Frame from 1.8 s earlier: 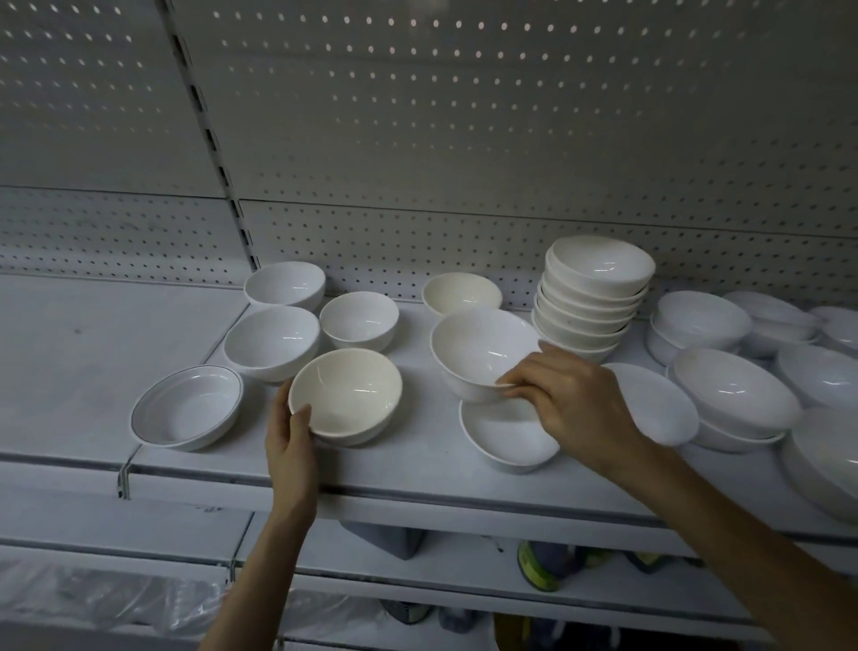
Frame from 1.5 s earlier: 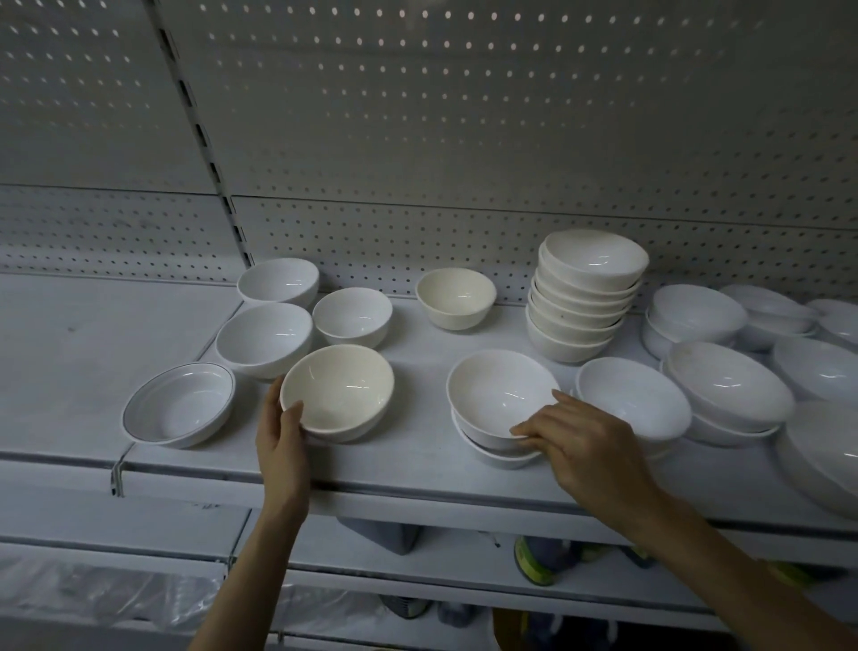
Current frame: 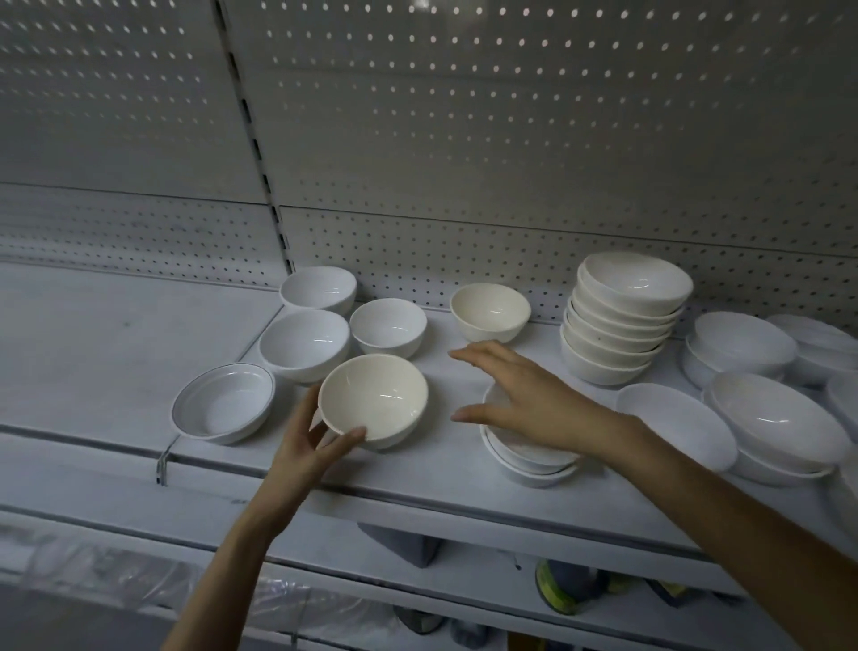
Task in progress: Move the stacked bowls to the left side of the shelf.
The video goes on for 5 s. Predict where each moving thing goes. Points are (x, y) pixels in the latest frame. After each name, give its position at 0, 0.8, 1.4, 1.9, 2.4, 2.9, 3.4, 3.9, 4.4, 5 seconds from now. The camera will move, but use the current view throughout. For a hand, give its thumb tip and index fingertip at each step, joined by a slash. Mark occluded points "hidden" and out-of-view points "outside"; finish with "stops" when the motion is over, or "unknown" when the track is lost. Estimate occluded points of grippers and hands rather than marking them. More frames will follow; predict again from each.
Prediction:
cream bowl: (374, 400) (374, 367) (477, 279) (494, 296) stops
small white bowl: (387, 328) (387, 328) (387, 328) (387, 328) (387, 328) (387, 328) (407, 338) (415, 348) (439, 308) (544, 385)
left hand: (365, 439)/(345, 379) (373, 420)/(342, 341) (462, 314)/(453, 259) (479, 323)/(472, 280) (477, 325)/(466, 279) (388, 363)/(357, 346) (389, 360)/(388, 338) (421, 379)/(393, 336) (438, 336)/(406, 291) (529, 426)/(513, 345)
right hand: (449, 416)/(444, 350) (399, 409)/(398, 336) (482, 315)/(497, 257) (490, 325)/(502, 283) (485, 326)/(512, 289) (419, 347)/(408, 314) (418, 368)/(414, 371) (425, 385)/(421, 341) (452, 340)/(458, 286) (549, 446)/(574, 362)

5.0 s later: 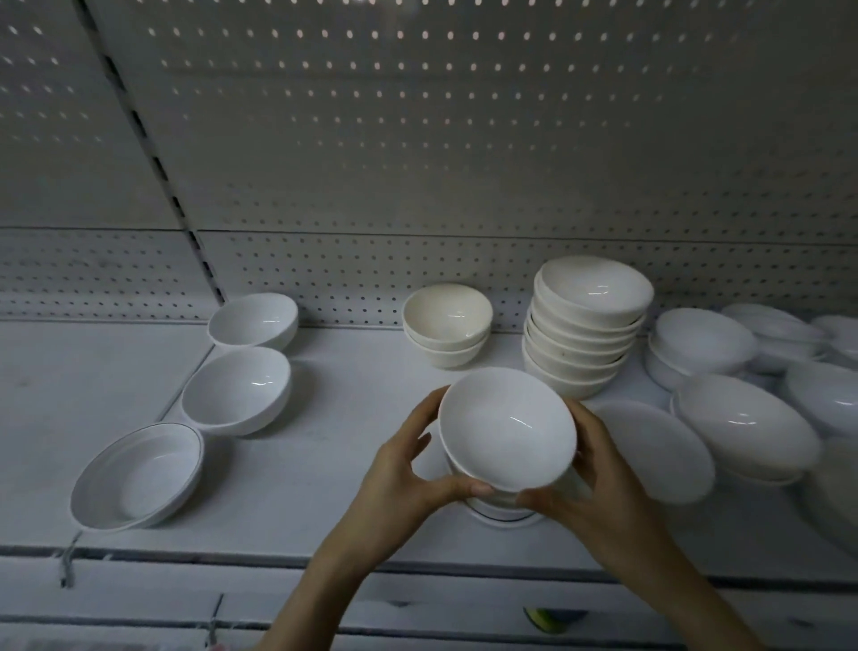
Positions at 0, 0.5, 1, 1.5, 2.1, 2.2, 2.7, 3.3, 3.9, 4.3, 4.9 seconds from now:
white bowl: (501, 499) (501, 499) (497, 500) (433, 444) stops
white bowl: (501, 519) (501, 519) (496, 517) (437, 466) stops
small white bowl: (507, 431) (509, 442) (505, 439) (431, 398) (424, 395) stops
white bowl: (237, 391) (237, 391) (237, 391) (237, 391) (237, 391) (237, 391) (237, 391) (230, 378) (231, 293) (238, 307) (241, 310)
left hand: (494, 480)/(468, 384) (494, 489)/(465, 394) (491, 485)/(468, 396) (423, 439)/(399, 376) (359, 430)/(350, 385) (313, 419)/(311, 380) (179, 383)/(178, 357) (192, 384)/(211, 353) (187, 290)/(206, 277) (201, 308)/(216, 292) (202, 315)/(219, 305)
right hand: (517, 513)/(538, 395) (515, 518)/(544, 412) (502, 498)/(531, 410) (430, 442)/(456, 375) (425, 380)/(439, 326) (392, 372)/(391, 322) (227, 429)/(268, 358) (194, 426)/(244, 353) (212, 320)/(257, 271) (224, 334)/(261, 289) (230, 339)/(275, 295)

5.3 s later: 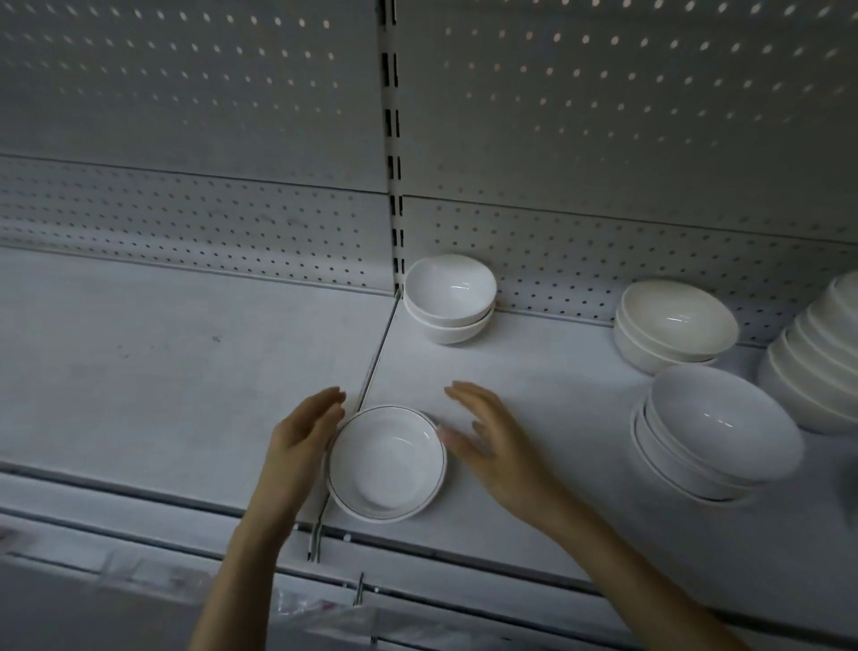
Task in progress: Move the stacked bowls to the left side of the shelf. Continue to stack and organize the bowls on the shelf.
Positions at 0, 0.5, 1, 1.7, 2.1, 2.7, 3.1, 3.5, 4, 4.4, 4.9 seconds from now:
white bowl: (702, 474) (702, 474) (702, 474) (702, 474) (702, 474) (629, 437) (552, 388) (545, 378) stops
white bowl: (693, 493) (693, 493) (693, 493) (693, 493) (693, 493) (618, 453) (545, 405) (537, 399) stops
small white bowl: (724, 423) (724, 423) (724, 423) (724, 423) (724, 423) (645, 391) (563, 345) (558, 340) stops
dark-rimmed shallow white bowl: (386, 463) (388, 465) (444, 450) (525, 450) (559, 480) (551, 488) (523, 485) (545, 485) (687, 538) (840, 609) outside
stack of two white bowls: outside outside outside outside outside outside outside outside outside outside (820, 444)
left hand: (339, 408)/(347, 390) (339, 458)/(350, 441) (392, 440)/(401, 409) (483, 454)/(497, 425) (523, 472)/(529, 445) (508, 482)/(519, 455) (480, 481)/(498, 460) (503, 475)/(516, 447) (634, 507)/(659, 487) (817, 594)/(795, 546) outside
right hand: (431, 431)/(440, 392) (398, 532)/(416, 422) (456, 521)/(479, 419) (660, 493)/(650, 460) (702, 494)/(784, 415) (633, 472)/(708, 386) (555, 424)/(609, 338) (609, 442)/(626, 397) outside outside outside

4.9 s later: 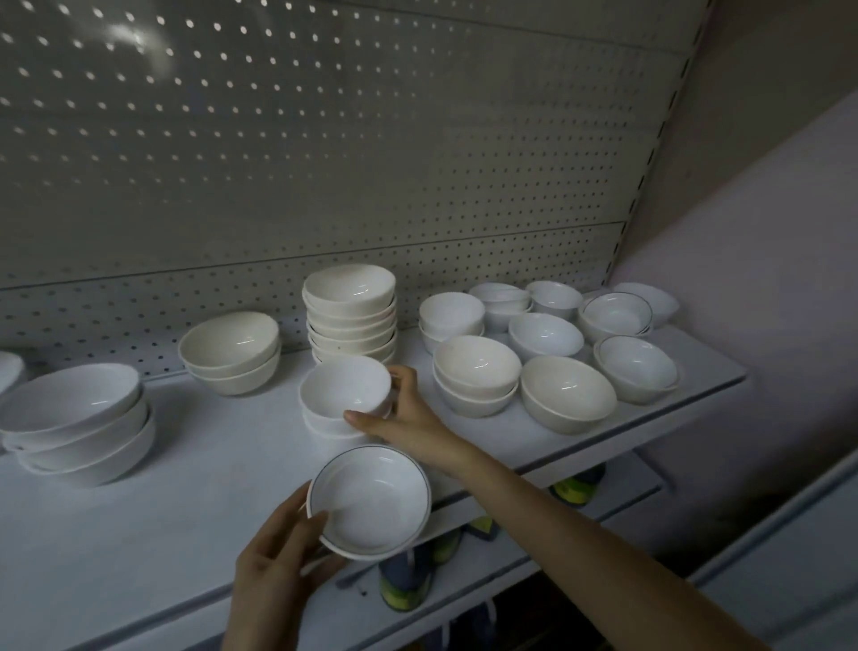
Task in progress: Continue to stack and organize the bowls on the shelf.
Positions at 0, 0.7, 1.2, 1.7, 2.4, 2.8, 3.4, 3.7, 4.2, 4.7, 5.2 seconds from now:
dark-rimmed shallow white bowl: (369, 502) (444, 444) (530, 378) (584, 349) (579, 350) (575, 351) (572, 344) (568, 346) (579, 340) (591, 341) (599, 369)
dark-rimmed shallow white bowl: (637, 364) (637, 364) (637, 364) (637, 364) (626, 368) (632, 365) (624, 367) (631, 362) (646, 325) (629, 307) (588, 331)
left hand: (328, 513)/(326, 484) (402, 437)/(408, 413) (494, 371)/(499, 346) (553, 355)/(558, 335) (564, 355)/(551, 335) (560, 355)/(548, 338) (555, 351)/(547, 334) (550, 352)/(543, 333) (553, 349)/(558, 324) (574, 340)/(568, 318) (567, 338)/(565, 316)
right hand: (348, 416)/(380, 371) (457, 467)/(460, 402) (545, 431)/(544, 346) (635, 334)/(626, 303) (646, 354)/(644, 349) (652, 334)/(648, 332) (633, 356)/(640, 341) (641, 338)/(645, 338) (655, 299)/(659, 299) (616, 274)/(625, 273) (579, 297)/(587, 301)

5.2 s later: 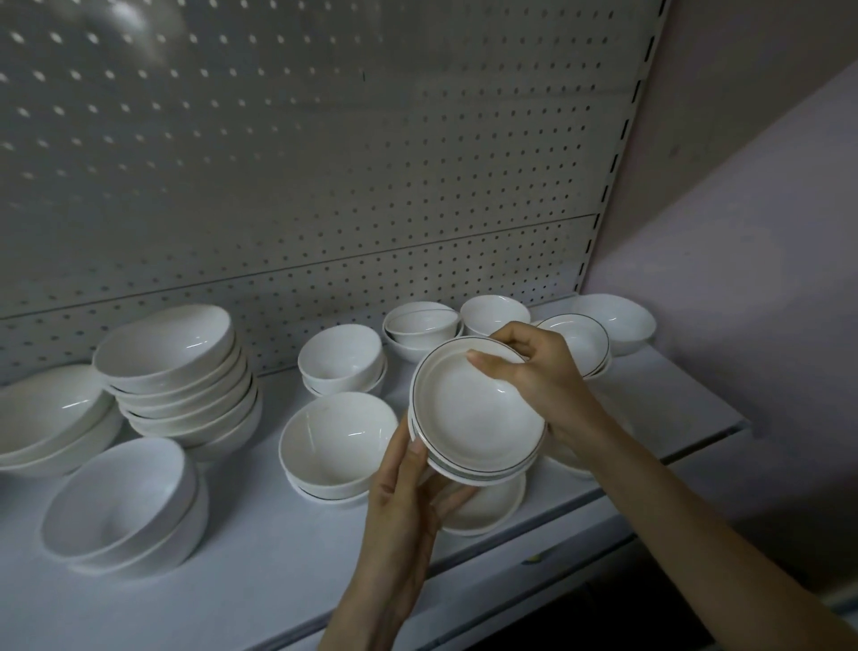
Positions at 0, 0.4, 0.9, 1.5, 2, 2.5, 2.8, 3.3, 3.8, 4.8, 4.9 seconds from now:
dark-rimmed shallow white bowl: (472, 477) (469, 475) (474, 493) (466, 483) (467, 486) (466, 482) (463, 482) (474, 478) (475, 483) (323, 617) (289, 632)
dark-rimmed shallow white bowl: (477, 405) (472, 409) (476, 425) (464, 418) (466, 419) (468, 413) (465, 415) (474, 413) (475, 472) (310, 617) (273, 633)
dark-rimmed shallow white bowl: (578, 341) (578, 341) (578, 341) (578, 341) (567, 344) (569, 343) (578, 334) (541, 309) (475, 399) (299, 522) (261, 538)
left hand: (429, 429)/(436, 390) (418, 408)/(450, 382) (424, 415)/(453, 392) (456, 452)/(449, 392) (453, 457)/(446, 391) (464, 470)/(449, 393) (460, 461)/(451, 395) (470, 436)/(452, 392) (437, 428)/(433, 386) (259, 585)/(295, 497) (225, 590)/(262, 514)
right hand: (466, 355)/(479, 360) (476, 361)/(478, 354) (484, 365)/(467, 353) (510, 348)/(496, 343) (594, 350)/(595, 351) (599, 337)/(589, 325) (610, 324)/(602, 312) (569, 288)/(567, 260) (489, 348)/(477, 325) (329, 480)/(313, 425) (287, 575)/(292, 457)

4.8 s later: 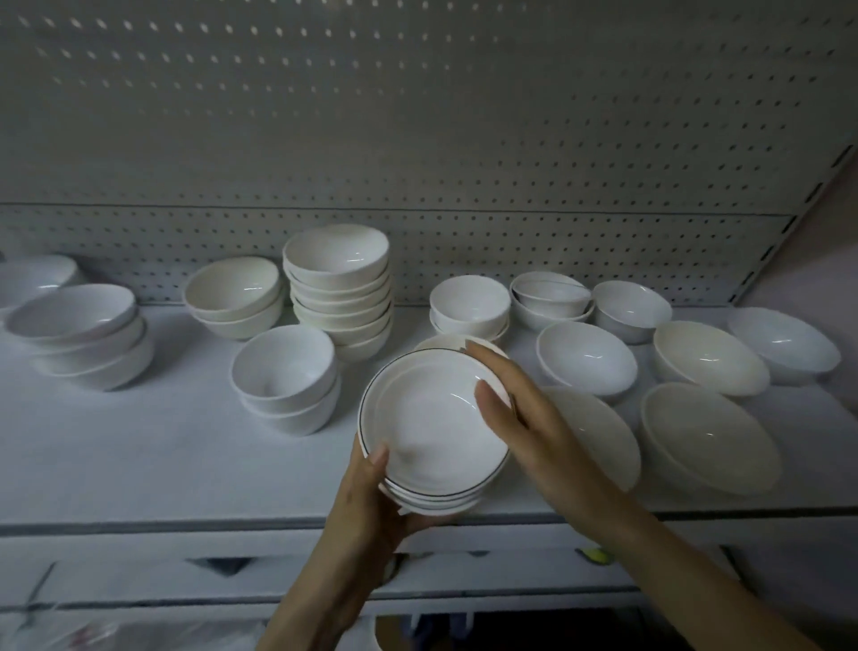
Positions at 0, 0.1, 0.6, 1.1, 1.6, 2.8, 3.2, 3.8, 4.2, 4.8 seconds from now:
dark-rimmed shallow white bowl: (434, 509) (401, 510) (366, 513) (361, 508) (348, 507) (388, 484) stops
dark-rimmed shallow white bowl: (434, 499) (398, 501) (362, 505) (355, 499) (341, 499) (376, 474) stops
dark-rimmed shallow white bowl: (434, 423) (397, 427) (364, 443) (357, 436) (338, 439) (367, 421) stops
small shallow white bowl: (551, 291) (551, 291) (551, 291) (551, 291) (551, 291) (551, 291) (551, 291) (543, 289) (557, 285) (464, 303)
left hand: (408, 454)/(419, 408) (374, 451)/(387, 414) (327, 447)/(330, 407) (331, 461)/(324, 406) (345, 499)/(308, 414) (377, 477)/(333, 400) (384, 479)/(340, 403) (395, 487)/(334, 397) (387, 481)/(331, 397) (388, 476)/(329, 387)
right hand: (474, 393)/(461, 346) (428, 456)/(434, 369) (357, 519)/(398, 405) (354, 501)/(395, 393) (335, 508)/(375, 386) (448, 483)/(425, 401) (544, 313)/(543, 289) (552, 309)/(552, 305) (567, 287)/(568, 280) (492, 324)/(489, 315)

